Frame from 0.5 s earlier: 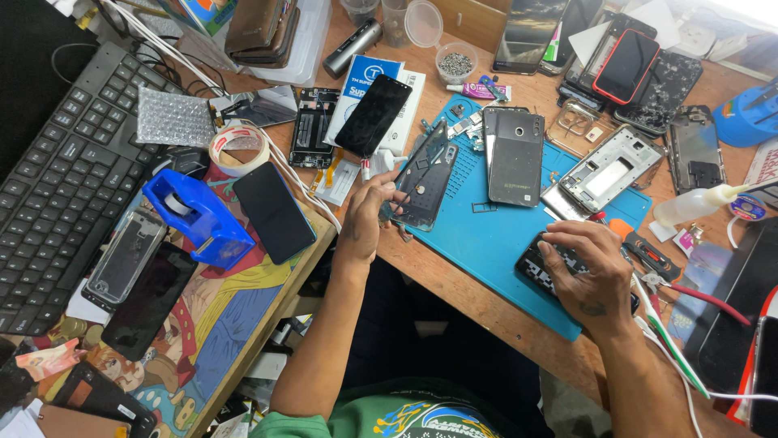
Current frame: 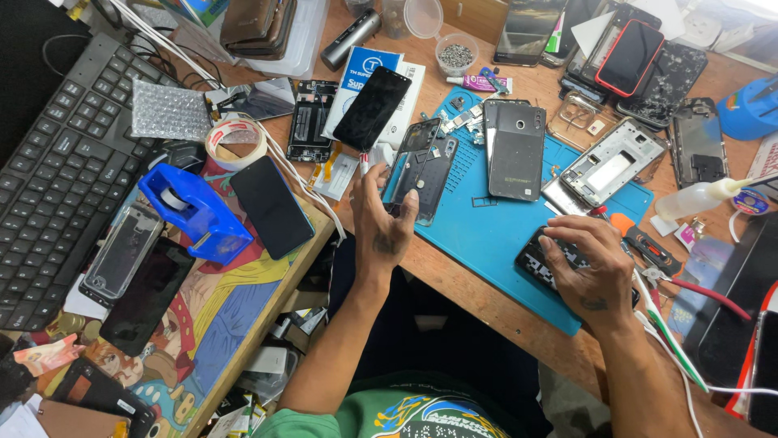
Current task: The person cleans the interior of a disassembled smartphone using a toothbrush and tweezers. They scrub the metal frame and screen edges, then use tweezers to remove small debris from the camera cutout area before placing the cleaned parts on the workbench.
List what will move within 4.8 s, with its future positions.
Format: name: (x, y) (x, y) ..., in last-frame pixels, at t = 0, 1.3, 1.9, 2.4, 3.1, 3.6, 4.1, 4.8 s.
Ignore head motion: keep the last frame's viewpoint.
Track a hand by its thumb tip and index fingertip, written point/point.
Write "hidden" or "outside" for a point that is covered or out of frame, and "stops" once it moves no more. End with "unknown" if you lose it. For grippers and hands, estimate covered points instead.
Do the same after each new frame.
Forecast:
disassembled dark smartphone: (412, 165) (429, 176) (429, 176) (421, 177) (421, 177) (434, 173) (422, 181) (412, 173)
small black phone component: hidden (413, 191) (412, 184) (391, 82) hidden hidden hidden hidden
left hand: (416, 194)/(382, 163) (429, 190)/(415, 181) (427, 176)/(418, 170) (389, 89)/(382, 79) outside (461, 209)/(412, 161) (436, 206)/(395, 175) (411, 195)/(388, 172)
right hand: (543, 241)/(550, 232) (539, 244)/(545, 235) (538, 243)/(542, 235) (537, 240)/(542, 231) (540, 236)/(545, 226) (536, 249)/(540, 239) (519, 251)/(524, 242) (448, 169)/(443, 164)

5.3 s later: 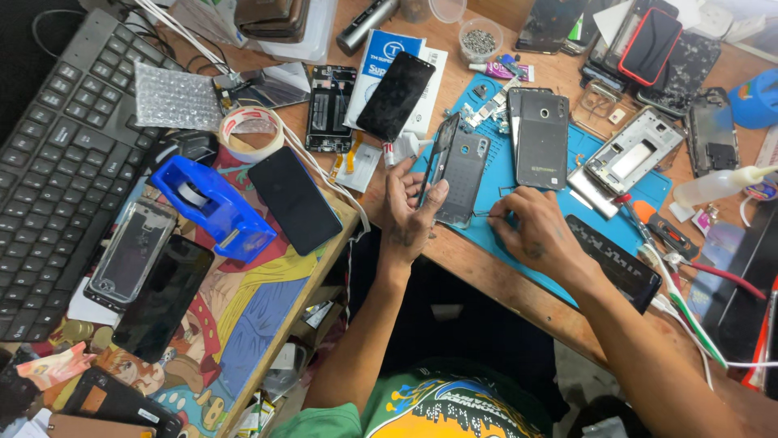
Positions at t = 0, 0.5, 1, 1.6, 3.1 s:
disassembled dark smartphone: (439, 163) (441, 168) (453, 169) (459, 175) (529, 387)
left hand: (443, 189)/(414, 162) (448, 194)/(417, 161) (477, 201)/(420, 165) (471, 208)/(429, 159) (498, 366)/(499, 354)
right hand: (494, 222)/(495, 218) (500, 212)/(504, 211) (498, 108)/(502, 103) (549, 139)/(555, 121) (559, 421)/(551, 399)

